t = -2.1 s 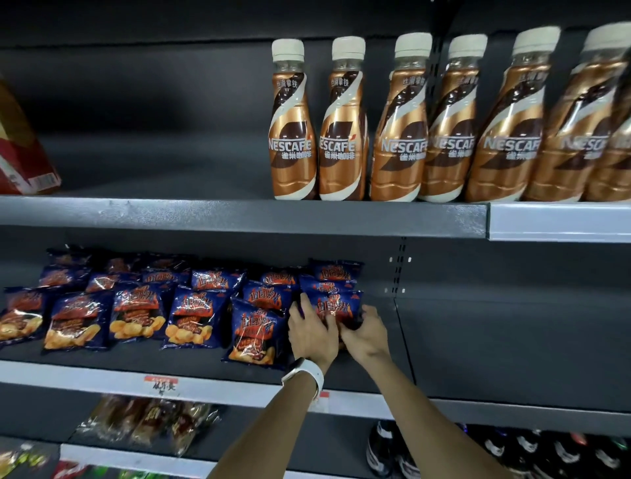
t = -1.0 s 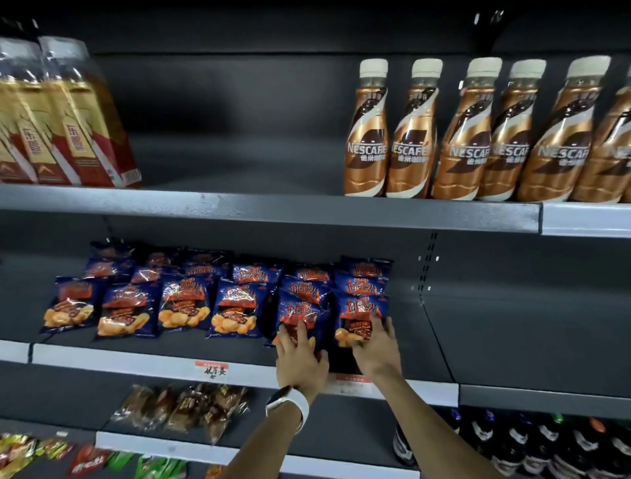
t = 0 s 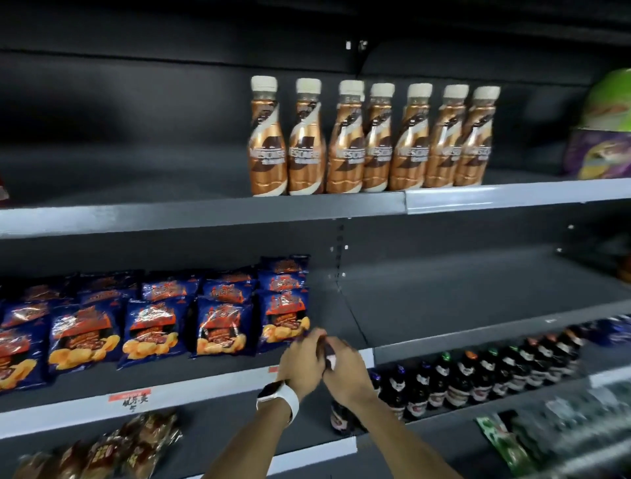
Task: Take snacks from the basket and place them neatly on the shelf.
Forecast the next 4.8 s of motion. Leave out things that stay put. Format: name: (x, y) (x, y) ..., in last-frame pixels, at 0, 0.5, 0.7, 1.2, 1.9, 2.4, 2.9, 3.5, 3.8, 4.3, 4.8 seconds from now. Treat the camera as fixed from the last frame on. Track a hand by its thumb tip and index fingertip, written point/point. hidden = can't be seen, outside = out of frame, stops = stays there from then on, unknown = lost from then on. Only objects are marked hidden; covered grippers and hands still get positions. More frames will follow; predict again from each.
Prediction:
left hand: (319, 348)/(327, 334) (570, 393)/(579, 378) outside outside outside outside outside outside outside outside outside
right hand: (326, 364)/(318, 347) (579, 415)/(564, 389) outside outside outside outside outside outside outside outside outside

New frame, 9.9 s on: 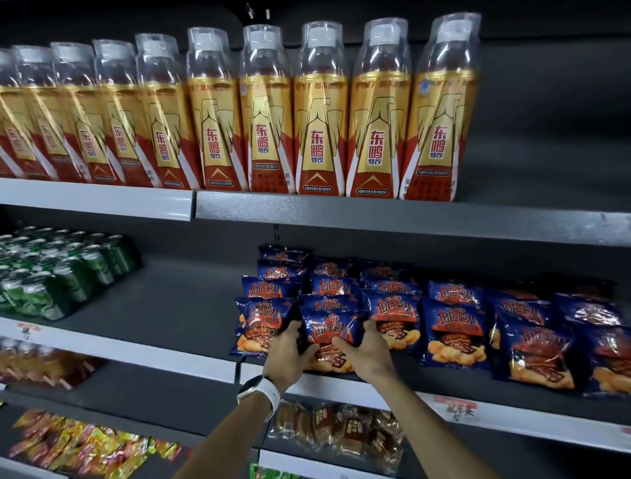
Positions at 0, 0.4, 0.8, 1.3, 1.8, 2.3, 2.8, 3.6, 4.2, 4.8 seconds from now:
blue snack bag: (329, 340) (330, 339) (332, 339) (339, 340) (348, 348) hidden hidden hidden hidden hidden
left hand: (318, 342)/(301, 320) (316, 341)/(300, 330) (315, 342)/(303, 336) (359, 350)/(352, 334) (551, 438)/(549, 403) outside outside unknown
right hand: (333, 340)/(352, 330) (333, 338)/(363, 328) (336, 339)/(366, 329) (371, 344)/(390, 344) (540, 412)/(531, 407) outside outside unknown

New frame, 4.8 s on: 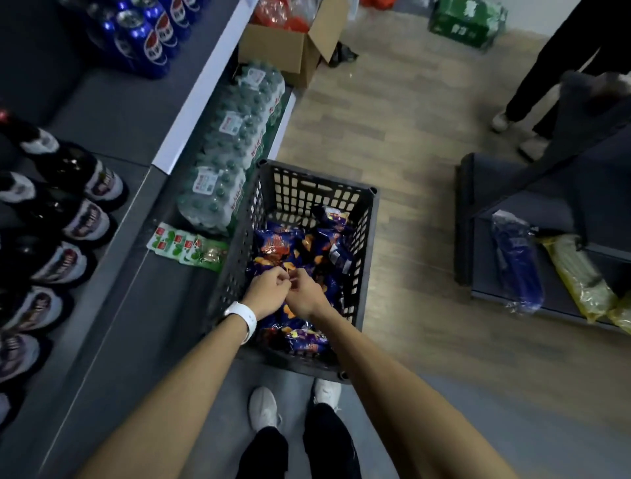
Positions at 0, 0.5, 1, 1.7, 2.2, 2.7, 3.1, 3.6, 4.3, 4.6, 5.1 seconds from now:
bunch of blue snack bags: hidden (294, 281) (294, 279) (302, 278) (287, 279) (273, 297) (254, 300) (189, 218) hidden hidden hidden
blue snack bag: hidden hidden hidden hidden (321, 282) (314, 279) (296, 246) (233, 130) hidden hidden hidden
left hand: (287, 278)/(290, 282) (293, 295)/(272, 288) (292, 287)/(277, 281) (306, 279)/(276, 269) (285, 284)/(262, 269) (271, 303)/(257, 284) (247, 307)/(230, 284) (169, 226)/(156, 198) unknown
right hand: (279, 286)/(287, 278) (290, 303)/(299, 297) (298, 301)/(305, 283) (303, 295)/(316, 269) (322, 301)/(335, 279) (307, 300)/(323, 290) (306, 254)/(320, 257) (260, 149)/(274, 156) unknown

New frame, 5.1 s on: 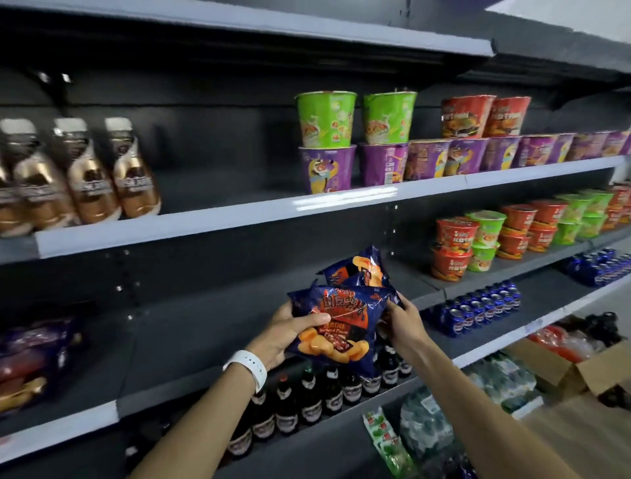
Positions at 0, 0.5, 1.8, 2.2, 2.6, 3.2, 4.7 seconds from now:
bunch of blue snack bags: (337, 326) (126, 392) outside outside outside outside outside
blue snack bag: (359, 275) (145, 316) outside outside outside outside outside
left hand: (331, 321)/(322, 302) (105, 395)/(110, 365) outside outside outside outside outside
right hand: (379, 299)/(371, 295) (186, 350)/(179, 345) outside outside outside outside outside

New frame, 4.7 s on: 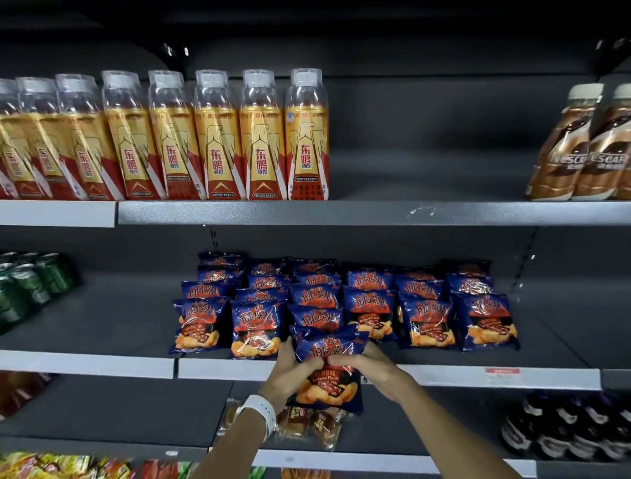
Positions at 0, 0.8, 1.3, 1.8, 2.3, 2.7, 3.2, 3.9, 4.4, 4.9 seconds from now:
bunch of blue snack bags: (329, 368) (346, 359) (390, 347) (422, 342) (404, 347) (403, 351) (409, 333) (398, 327) (386, 332) (385, 338)
left hand: (330, 358)/(303, 333) (342, 353)/(311, 323) (352, 312)/(344, 315) (359, 310)/(360, 311) (393, 301)/(390, 295) (397, 312)/(392, 304) (372, 290)/(362, 291) (389, 316)/(360, 297) (377, 324)/(348, 302) (377, 328)/(346, 305)
right hand: (325, 359)/(327, 342) (343, 354)/(349, 330) (396, 335)/(414, 307) (423, 331)/(428, 311) (412, 345)/(412, 323) (413, 350)/(411, 332) (418, 328)/(421, 319) (396, 317)/(406, 301) (382, 319)/(396, 305) (383, 331)/(389, 316)

